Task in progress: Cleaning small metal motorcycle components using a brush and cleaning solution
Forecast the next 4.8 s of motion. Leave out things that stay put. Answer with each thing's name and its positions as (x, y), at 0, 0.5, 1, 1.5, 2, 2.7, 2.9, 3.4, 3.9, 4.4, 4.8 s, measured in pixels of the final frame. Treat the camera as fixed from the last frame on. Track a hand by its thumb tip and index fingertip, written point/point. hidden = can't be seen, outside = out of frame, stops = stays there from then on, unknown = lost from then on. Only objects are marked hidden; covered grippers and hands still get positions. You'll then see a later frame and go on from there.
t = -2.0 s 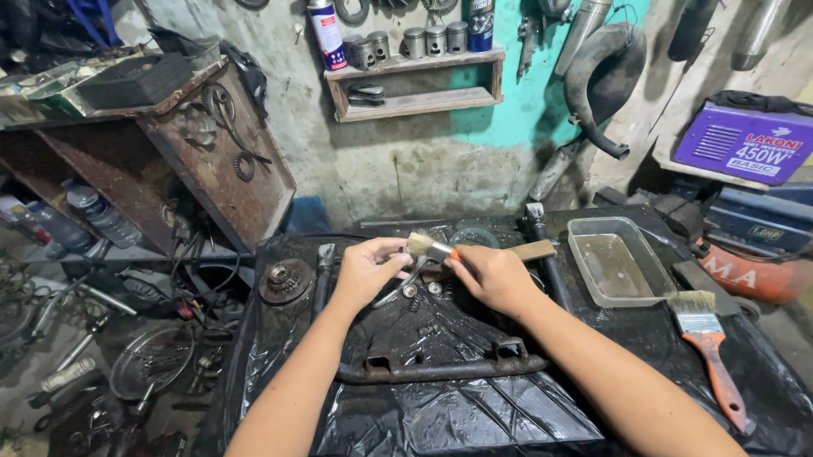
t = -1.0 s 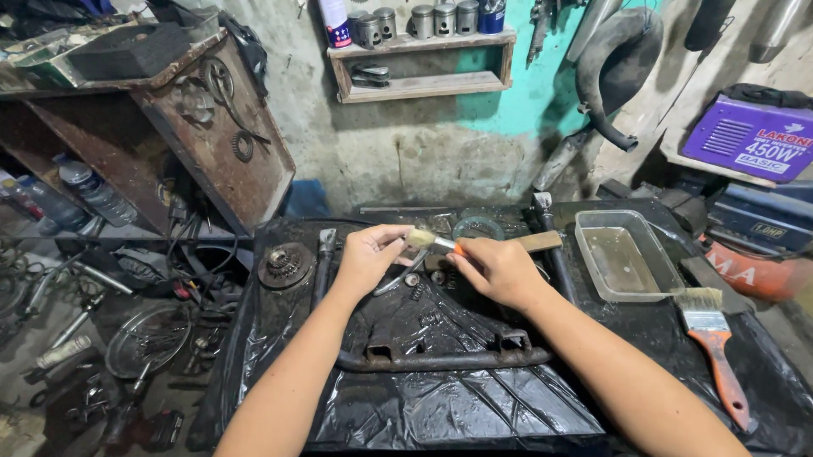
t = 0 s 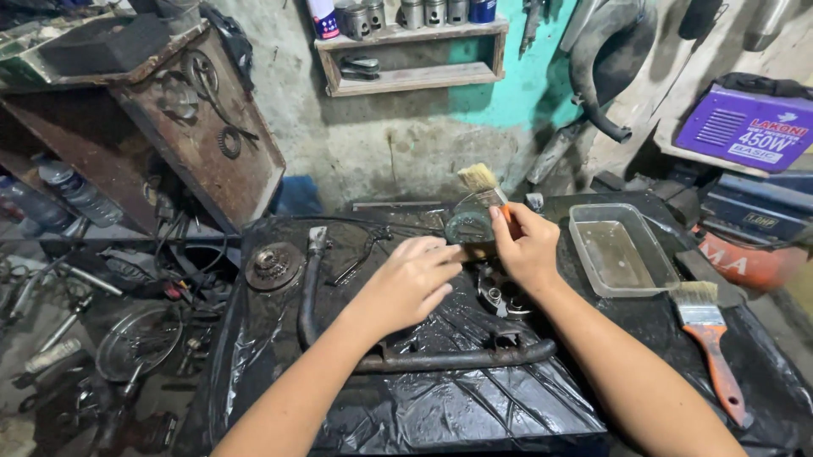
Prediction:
small paintbrush with orange handle: (502, 207) (516, 208) (518, 207) (465, 239) (461, 239) (463, 239) (466, 234) (460, 243) (459, 244) (464, 237) (458, 234)
small metal coil spring: hidden hidden (485, 275) (411, 235) (399, 230) (410, 244) (406, 237) (407, 229) (405, 228) (410, 229) (410, 216)
left hand: (449, 287)/(463, 269) (500, 298)/(490, 279) (489, 281)/(480, 274) (409, 234)/(404, 226) (400, 233)/(380, 232) (413, 253)/(403, 249) (408, 245)/(396, 243) (407, 236)/(405, 224) (396, 226)/(393, 223) (407, 238)/(413, 231) (400, 226)/(412, 214)
right hand: (495, 211)/(496, 214) (513, 207)/(512, 223) (514, 207)/(513, 221) (463, 248)/(469, 250) (458, 250)/(465, 250) (460, 247)/(468, 249) (465, 243)/(475, 247) (458, 250)/(471, 258) (457, 252)/(471, 262) (462, 245)/(470, 254) (458, 245)/(459, 234)

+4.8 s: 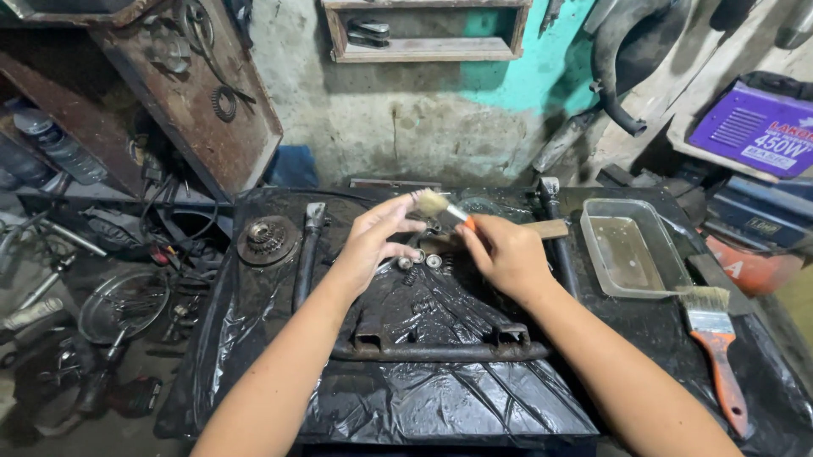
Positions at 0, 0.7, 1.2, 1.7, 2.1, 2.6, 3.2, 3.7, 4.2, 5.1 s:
small paintbrush with orange handle: (466, 221) (449, 237) (459, 224) (460, 227) (466, 225) (463, 219) (479, 210) (484, 205) (471, 221) (465, 230)
small metal coil spring: (418, 198) (398, 222) (401, 221) (402, 219) (411, 208) (416, 205) (420, 202) (415, 196) (413, 205) (412, 192)
left hand: (407, 208)/(419, 196) (389, 196)/(421, 221) (393, 202)/(423, 222) (389, 200)/(418, 215) (402, 209)/(414, 207) (409, 213)/(420, 205) (407, 211)/(422, 201) (399, 206)/(415, 197) (398, 209)/(418, 204) (396, 204)/(415, 192)
right hand: (465, 232)/(467, 220) (456, 242)/(448, 227) (461, 235)/(458, 215) (461, 239)/(460, 224) (467, 236)/(466, 222) (463, 233)/(465, 220) (477, 223)/(481, 211) (483, 215)/(486, 206) (471, 231)/(473, 221) (463, 241)/(465, 230)

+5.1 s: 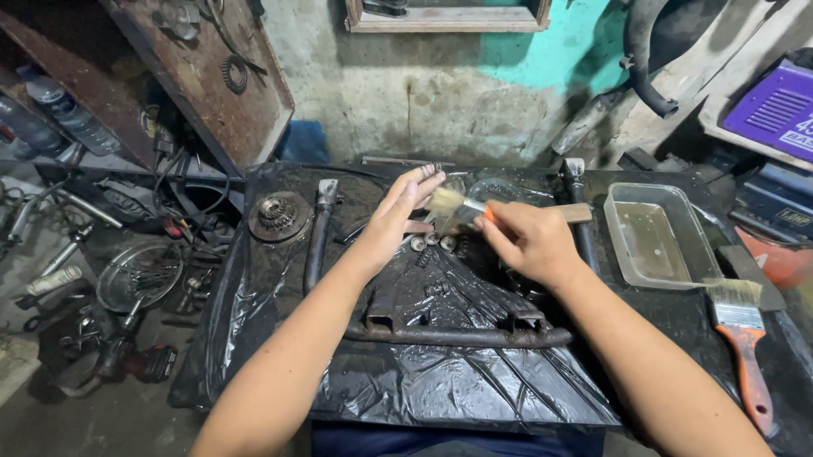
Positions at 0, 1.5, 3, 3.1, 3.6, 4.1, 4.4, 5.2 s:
small paintbrush with orange handle: (484, 212) (495, 194) (470, 216) (479, 203) (478, 207) (610, 136) (689, 121) (702, 156)
small metal coil spring: (429, 170) (413, 203) (418, 199) (424, 193) (421, 187) (428, 197) (431, 198) (435, 203)
left hand: (413, 182)/(433, 170) (400, 176)/(421, 208) (415, 185)/(445, 185) (413, 186)/(437, 179) (418, 186)/(422, 187) (426, 197)/(433, 200) (428, 199)/(432, 203) (433, 206)/(436, 207)
right hand: (482, 223)/(484, 212) (491, 204)/(503, 203) (473, 226)/(476, 215) (480, 216)/(485, 205) (481, 217)/(483, 207) (608, 145)/(632, 128) (685, 150)/(689, 113) (708, 141)/(695, 153)

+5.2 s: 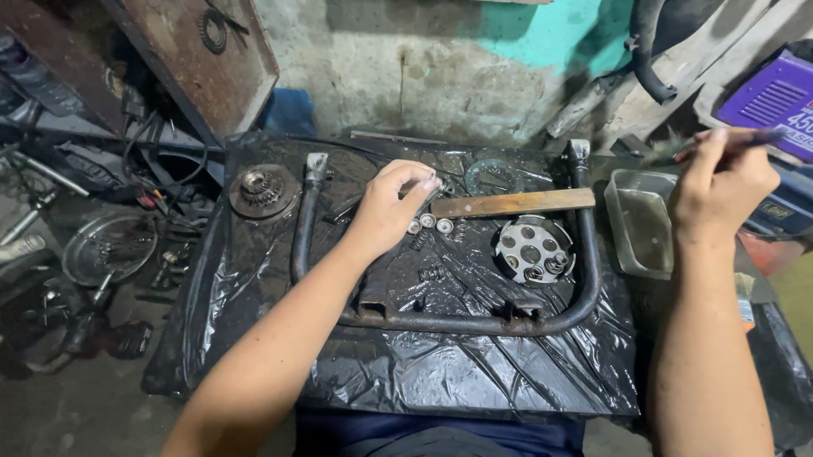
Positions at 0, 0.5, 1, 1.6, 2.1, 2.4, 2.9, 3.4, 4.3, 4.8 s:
small paintbrush with orange handle: (714, 143) (510, 182) (509, 186) (508, 194) (504, 197) (503, 201) (496, 204) (496, 209) (483, 212) (498, 203)
small metal coil spring: (434, 182) (438, 178) (435, 177) (435, 181) (435, 188) (421, 180) (420, 177) stops
left hand: (432, 184)/(435, 185) (439, 190)/(443, 179) (433, 184)/(436, 174) (429, 185)/(432, 178) (429, 186)/(434, 180) (423, 186)/(428, 189) (424, 186)/(429, 183) (426, 183)/(430, 178) (414, 180)/(425, 177) (418, 181)/(423, 179)
right hand: (722, 128)/(706, 141) (526, 182)/(514, 176) (503, 183)/(506, 169) (487, 189)/(486, 180) (483, 193)/(485, 182) (487, 198)/(488, 185) (480, 200)/(479, 185) (475, 206)/(476, 188) (464, 213)/(460, 200) (483, 202)/(481, 188)

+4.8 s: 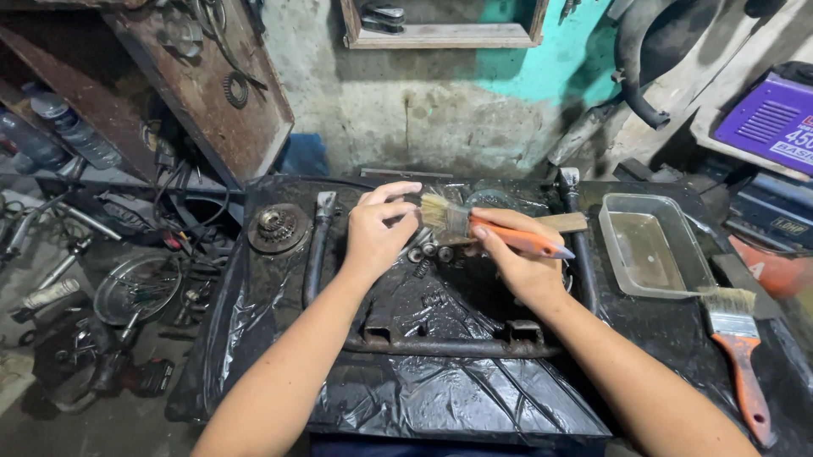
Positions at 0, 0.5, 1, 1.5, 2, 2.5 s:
left hand: (417, 214)/(421, 212) (427, 218)/(429, 220) (431, 221)/(433, 220) (431, 222)/(432, 221) (432, 226)/(433, 225) (430, 228)/(431, 231)
right hand: (476, 230)/(473, 217) (490, 214)/(489, 205) (492, 213)/(491, 206) (485, 217)/(484, 210) stops

